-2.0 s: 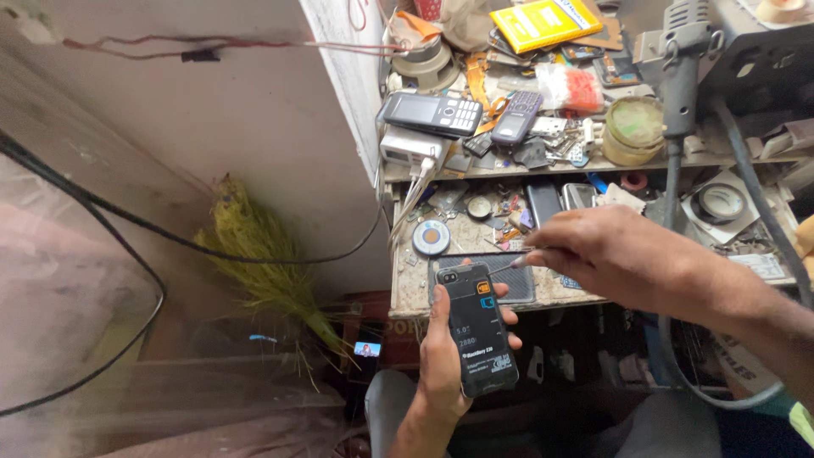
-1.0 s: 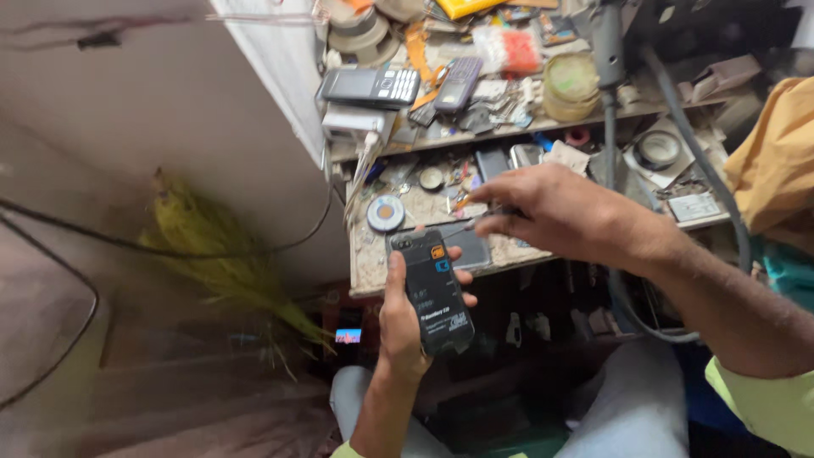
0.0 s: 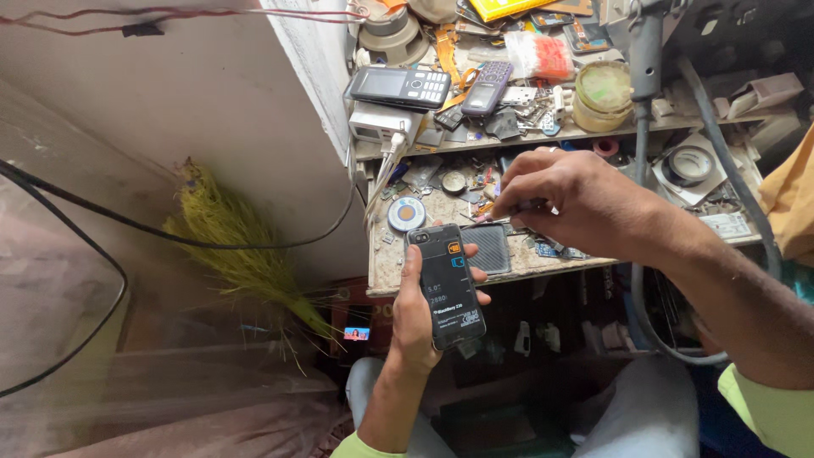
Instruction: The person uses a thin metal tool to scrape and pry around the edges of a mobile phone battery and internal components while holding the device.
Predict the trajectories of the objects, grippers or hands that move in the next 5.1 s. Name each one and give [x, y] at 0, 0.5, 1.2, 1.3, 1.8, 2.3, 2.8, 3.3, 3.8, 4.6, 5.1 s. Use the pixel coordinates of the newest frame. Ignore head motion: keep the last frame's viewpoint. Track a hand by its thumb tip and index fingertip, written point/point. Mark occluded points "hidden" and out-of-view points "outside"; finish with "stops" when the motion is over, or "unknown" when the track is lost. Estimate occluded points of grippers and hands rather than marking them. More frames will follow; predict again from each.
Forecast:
black BlackBerry smartphone: [446, 285] [446, 283] [444, 278] [442, 277] [439, 280] [410, 263] [428, 263] [461, 255] [520, 216] [578, 225] [584, 225]
thin precision screwdriver: [501, 214] [493, 216] [484, 211] [486, 211] [488, 209] [502, 191] [525, 187] [502, 248] [558, 210] hidden hidden
left hand: [408, 249]/[445, 224] [405, 248]/[442, 222] [405, 245]/[439, 219] [403, 243]/[443, 220] [401, 245]/[439, 219] [372, 226]/[421, 224] [391, 225]/[437, 221] [419, 221]/[451, 215] [331, 385]/[331, 388] [360, 341]/[355, 334] [358, 347]/[356, 343]
right hand: [510, 225]/[489, 214] [496, 228]/[484, 217] [482, 219]/[475, 199] [486, 227]/[476, 188] [494, 223]/[473, 209] [505, 206]/[484, 182] [537, 199]/[534, 185] [493, 257]/[487, 245] [550, 223]/[545, 203] [597, 238]/[595, 220] [605, 247]/[604, 228]

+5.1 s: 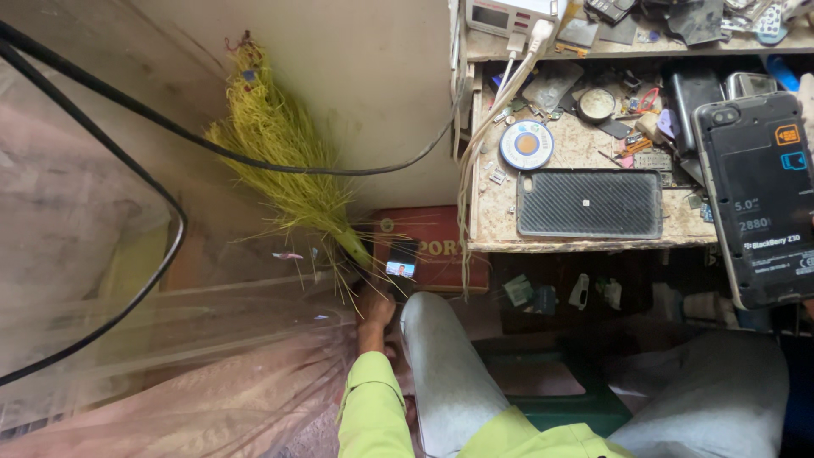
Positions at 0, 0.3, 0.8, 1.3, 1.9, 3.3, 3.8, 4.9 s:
black BlackBerry smartphone: [759, 200] [756, 200] [752, 200] [746, 203] [580, 235] [566, 246] stops
thin precision screwdriver: hidden hidden hidden hidden [642, 231] [713, 178] [700, 169] [690, 171]
left hand: [390, 291]/[387, 286] [385, 280]/[382, 270] [389, 282]/[386, 276] [391, 296]/[387, 298] [541, 246]/[521, 196] [570, 233]/[572, 168] stops

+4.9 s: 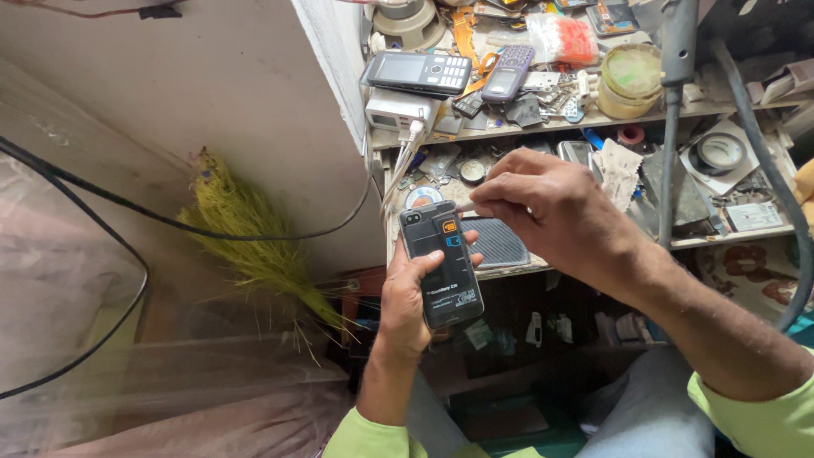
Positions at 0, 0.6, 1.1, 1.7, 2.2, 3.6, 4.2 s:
thin precision screwdriver: [473, 206] [464, 210] [460, 208] [460, 206] [467, 199] [451, 205] [454, 202]
right hand: [481, 212]/[476, 201] [471, 221]/[478, 212] [484, 209]/[465, 202] [476, 208]/[460, 200] [473, 199]/[473, 182] [465, 216]/[454, 198] [455, 217]/[472, 204]

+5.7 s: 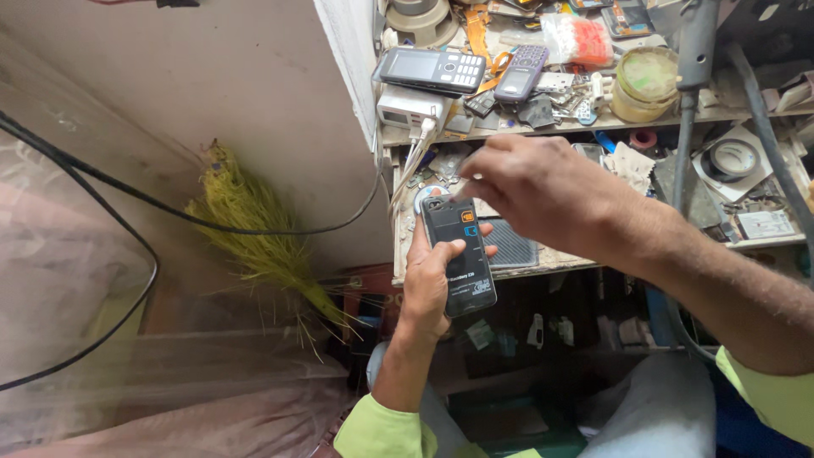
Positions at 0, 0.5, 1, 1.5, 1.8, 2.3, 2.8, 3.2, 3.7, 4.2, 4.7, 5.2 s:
thin precision screwdriver: [462, 187] [464, 189] [458, 191] [472, 188] [480, 196] [478, 199] [479, 194] [478, 195] [479, 189] [516, 203] [506, 200] [501, 206]
left hand: [457, 245]/[444, 193] [457, 244]/[445, 193] [458, 245]/[445, 194] [451, 247]/[440, 193] [449, 248]/[440, 192] [451, 247]/[436, 191] [449, 247]/[437, 191] [451, 249]/[436, 192] [449, 247]/[443, 193] [422, 229]/[451, 193] [427, 231]/[445, 192] [432, 234]/[447, 194]
right hand: [475, 192]/[470, 177] [468, 203]/[455, 172] [460, 198]/[459, 185] [485, 189]/[480, 174] [489, 195]/[486, 185] [477, 209]/[483, 189] [479, 198]/[480, 167] [481, 195]/[479, 172] [492, 189]/[484, 181] [529, 209]/[527, 195] [517, 201]/[518, 187] [509, 215]/[505, 200]

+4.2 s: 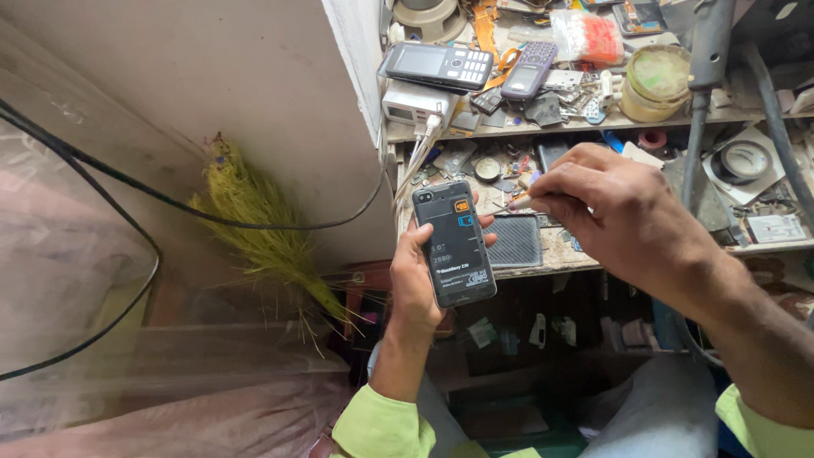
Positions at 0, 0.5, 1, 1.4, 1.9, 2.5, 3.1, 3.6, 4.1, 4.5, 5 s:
thin precision screwdriver: [523, 201] [513, 198] [507, 204] [501, 203] [507, 200] [506, 201] [507, 198] [505, 199] [503, 198] [518, 210] [514, 229]
left hand: [427, 227]/[457, 191] [432, 228]/[451, 190] [438, 231]/[453, 192] [439, 233]/[451, 194] [441, 236]/[454, 199] [439, 233]/[453, 196] [439, 235]/[453, 198] [431, 232]/[450, 196] stops
right hand: [536, 208]/[534, 193] [524, 200]/[525, 185] [515, 213]/[512, 198] [508, 212]/[502, 200] [512, 213]/[498, 172] [510, 210]/[497, 186] [513, 212]/[498, 178] [514, 203]/[497, 190] [516, 199]/[500, 188] [534, 214]/[526, 204] [535, 233]/[521, 219]

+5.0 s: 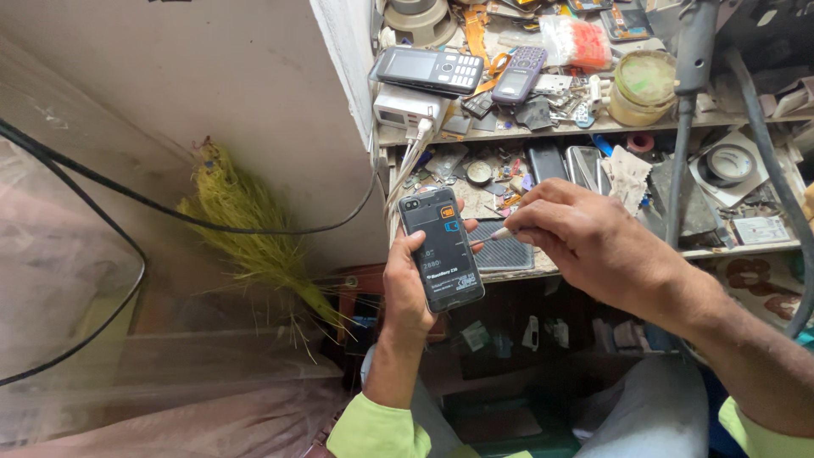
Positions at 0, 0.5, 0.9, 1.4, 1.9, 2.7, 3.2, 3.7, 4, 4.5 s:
thin precision screwdriver: [505, 233] [493, 237] [493, 235] [491, 235] [493, 231] [492, 223] [493, 220] [495, 216] stops
left hand: [418, 233]/[437, 196] [414, 228]/[439, 195] [412, 227]/[444, 196] [410, 228]/[443, 196] [410, 228]/[440, 197] [403, 218]/[440, 189] stops
right hand: [526, 237]/[512, 223] [517, 243]/[496, 230] [515, 242]/[495, 231] [514, 239]/[494, 229] [510, 240]/[524, 228] [501, 225]/[508, 192] [505, 226]/[489, 214] [503, 231]/[482, 194] [502, 224]/[491, 209] [499, 227]/[489, 194]

